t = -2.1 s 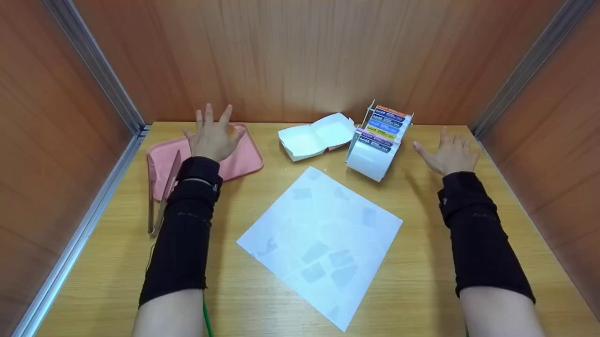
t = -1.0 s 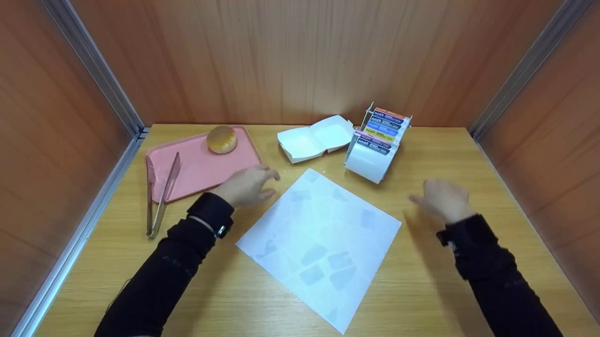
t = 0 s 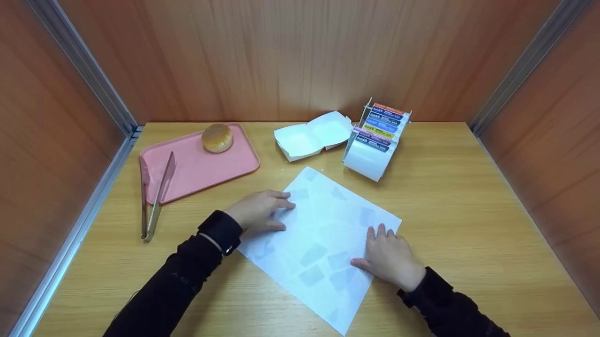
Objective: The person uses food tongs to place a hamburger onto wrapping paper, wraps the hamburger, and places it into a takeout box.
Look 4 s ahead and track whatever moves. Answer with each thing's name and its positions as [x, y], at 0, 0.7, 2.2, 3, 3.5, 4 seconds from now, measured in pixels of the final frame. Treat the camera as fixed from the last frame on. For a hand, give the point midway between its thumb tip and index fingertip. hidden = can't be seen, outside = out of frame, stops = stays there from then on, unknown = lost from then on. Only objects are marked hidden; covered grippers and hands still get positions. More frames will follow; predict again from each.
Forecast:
white wrapping paper: [319, 242] [319, 241] [330, 237] stops
pink plastic tray: [199, 162] [199, 162] [199, 162] [198, 161] [203, 169] [206, 175]
metal food tongs: [154, 193] [154, 193] [154, 193] [154, 193] [162, 201] [165, 204]
left hand: [286, 218] [285, 222] [289, 247] [201, 187] [207, 195] [208, 196]
right hand: [359, 246] [360, 242] [360, 220] [361, 229] stops

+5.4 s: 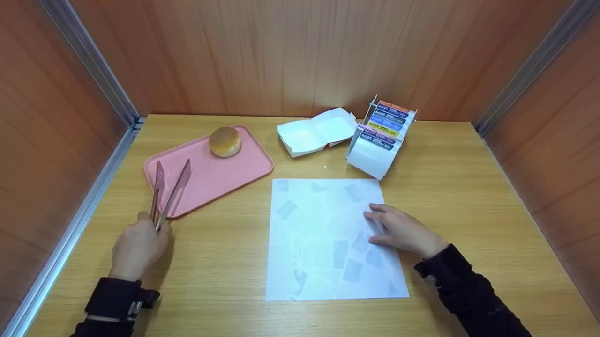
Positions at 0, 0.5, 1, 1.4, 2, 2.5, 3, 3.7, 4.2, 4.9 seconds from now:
metal food tongs: [164, 199] [164, 195] [173, 185] [193, 182] [245, 171] [286, 181] [304, 182] [307, 178] [309, 175] [281, 165]
left hand: [155, 230] [148, 221] [157, 209] [179, 200] [227, 189] [268, 197] [287, 201] [293, 206] [275, 202] [197, 201]
right hand: [363, 228] [363, 227] [364, 227] [360, 223] [327, 207] [302, 188] [300, 187] [297, 189] [301, 186] [282, 175]

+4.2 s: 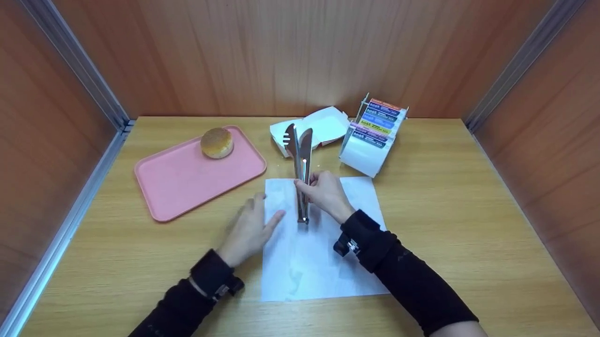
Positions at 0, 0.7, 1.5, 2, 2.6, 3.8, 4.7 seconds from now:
metal food tongs: [302, 175] [274, 165] [251, 162] [247, 161] [251, 157] [303, 170] [359, 210]
hamburger: [217, 142] [217, 142] [217, 147] [211, 147] [211, 141] [257, 158] [311, 196]
left hand: [269, 202] [190, 203] [189, 213] [190, 213] [190, 215] [187, 209] [188, 205]
right hand: [295, 186] [275, 176] [248, 170] [245, 169] [248, 164] [305, 182] [365, 225]

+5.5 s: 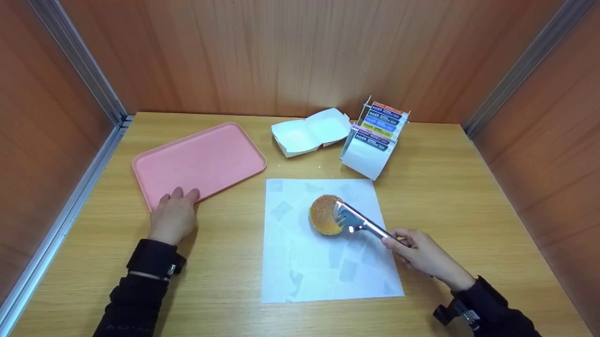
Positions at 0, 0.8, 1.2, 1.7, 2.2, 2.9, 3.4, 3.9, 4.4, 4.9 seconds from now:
metal food tongs: [377, 230] [379, 233] [383, 232] [383, 209] [375, 185] [364, 169] [361, 174] [329, 161] [234, 146] [182, 167]
left hand: [188, 204] [188, 204] [187, 204] [187, 205] [209, 198] [319, 212] [317, 202] [288, 188] [209, 176] [160, 192]
right hand: [382, 248] [382, 249] [385, 246] [378, 217] [369, 192] [353, 170] [347, 172] [349, 189] [359, 248] [365, 267]

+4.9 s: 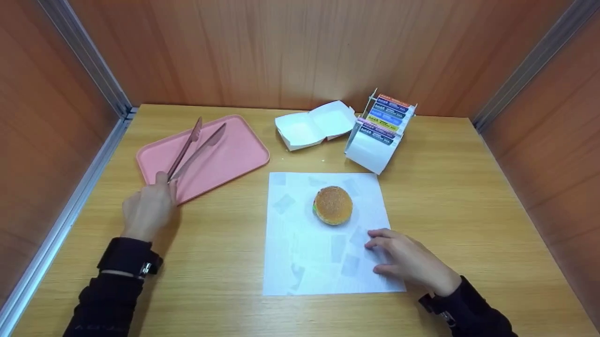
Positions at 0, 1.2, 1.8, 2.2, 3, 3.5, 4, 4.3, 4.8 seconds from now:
left hand: [165, 184] [215, 181] [264, 184] [267, 183] [270, 179] [297, 183] [325, 203] [328, 206] [328, 209]

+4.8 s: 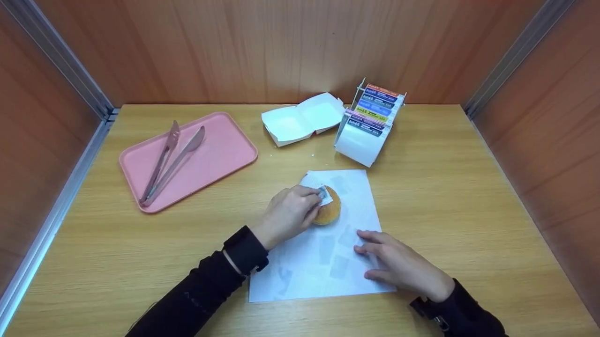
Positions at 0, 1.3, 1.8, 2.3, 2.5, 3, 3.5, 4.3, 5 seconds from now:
left hand: [317, 205] [317, 208] [317, 209] [317, 208] [316, 209] [312, 204] [310, 199] [307, 199] [303, 199]
right hand: [357, 264] [368, 249] [372, 246] [359, 232] [353, 222] [351, 211] [340, 208] [326, 207] [322, 209]

